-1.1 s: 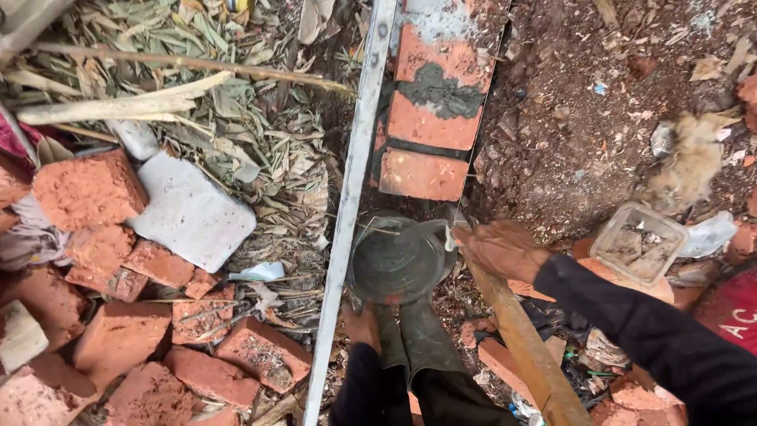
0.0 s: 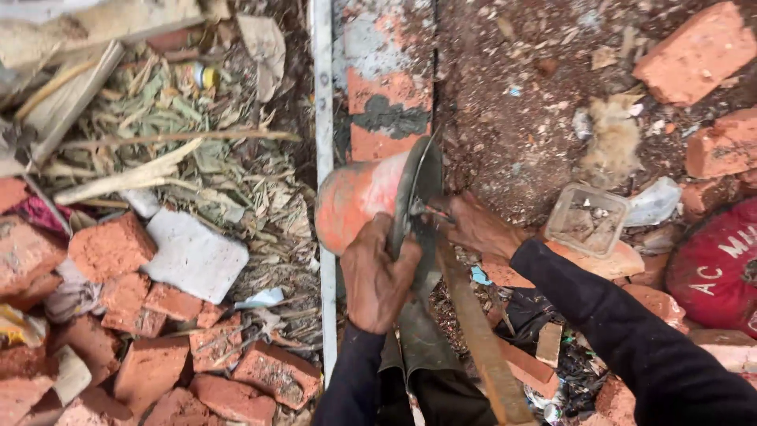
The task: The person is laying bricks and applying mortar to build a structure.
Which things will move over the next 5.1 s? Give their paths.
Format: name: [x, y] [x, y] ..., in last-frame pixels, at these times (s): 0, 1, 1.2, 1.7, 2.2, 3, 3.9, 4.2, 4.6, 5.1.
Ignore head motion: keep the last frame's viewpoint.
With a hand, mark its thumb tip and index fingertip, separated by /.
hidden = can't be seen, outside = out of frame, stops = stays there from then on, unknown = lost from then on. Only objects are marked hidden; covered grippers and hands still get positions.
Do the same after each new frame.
orange mortar bucket: [381, 211] [587, 94] stops
metal masonry trowel: [422, 212] [506, 166] [417, 164] [399, 167] [382, 157] [431, 153] [436, 121] [441, 171] [436, 165] [411, 166]
left hand: [408, 242]/[389, 249] [379, 158]/[393, 157] [333, 174]/[344, 171] [352, 166]/[356, 173] [354, 174]/[361, 174] [382, 168]/[388, 168] [378, 187]/[378, 190] [377, 186]/[376, 193] [380, 185]/[377, 182] [408, 213]/[401, 192]
right hand: [444, 228]/[432, 208] [554, 218]/[538, 216] [458, 212]/[451, 202] [429, 198]/[425, 186] [412, 181]/[410, 161] [461, 191]/[460, 180] [444, 161]/[444, 153] [459, 205]/[457, 191] [451, 206]/[452, 184] [435, 204]/[434, 191]

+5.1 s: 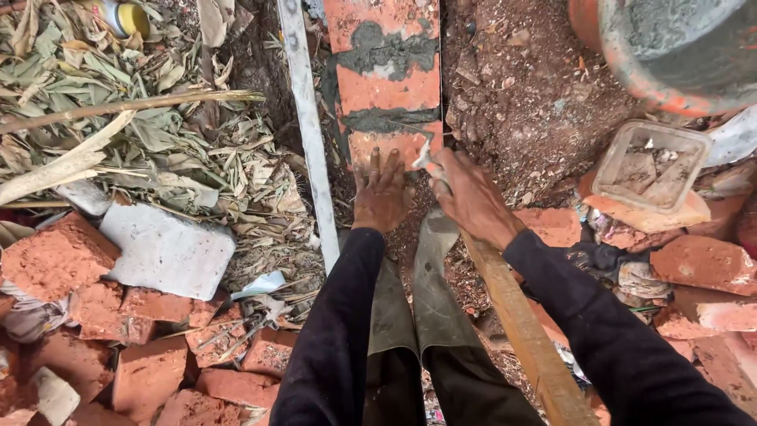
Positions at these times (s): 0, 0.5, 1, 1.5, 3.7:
orange mortar bucket: [674, 45] [674, 45] [674, 45] [674, 45] outside
metal masonry trowel: [414, 135] [443, 126] [439, 76] [426, 146] hidden
left hand: [414, 188]/[404, 162] [411, 193]/[395, 165] [414, 192]/[394, 162] [413, 195]/[395, 165] [731, 20]/outside
right hand: [447, 180]/[445, 163] [461, 167]/[458, 152] [451, 142]/[453, 125] [462, 183]/[460, 180] unknown

